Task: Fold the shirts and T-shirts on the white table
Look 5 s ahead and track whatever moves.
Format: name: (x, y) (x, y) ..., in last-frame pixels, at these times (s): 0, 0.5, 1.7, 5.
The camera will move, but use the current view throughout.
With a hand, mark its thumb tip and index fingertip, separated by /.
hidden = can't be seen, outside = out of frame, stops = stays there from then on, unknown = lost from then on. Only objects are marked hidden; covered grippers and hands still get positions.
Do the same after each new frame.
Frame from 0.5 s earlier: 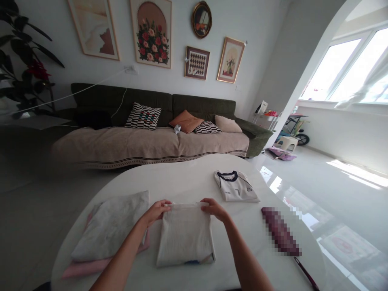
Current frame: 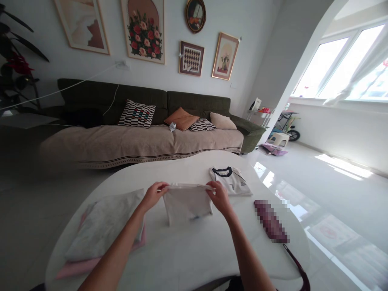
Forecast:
white T-shirt with colorful print: (188, 204) (190, 233) (220, 210) (233, 184)
left hand: (168, 190)/(169, 189) (168, 219)/(174, 212) (208, 205)/(201, 193) unknown
right hand: (209, 193)/(205, 190) (200, 239)/(197, 233) (240, 203)/(236, 198) (159, 253)/(165, 233)

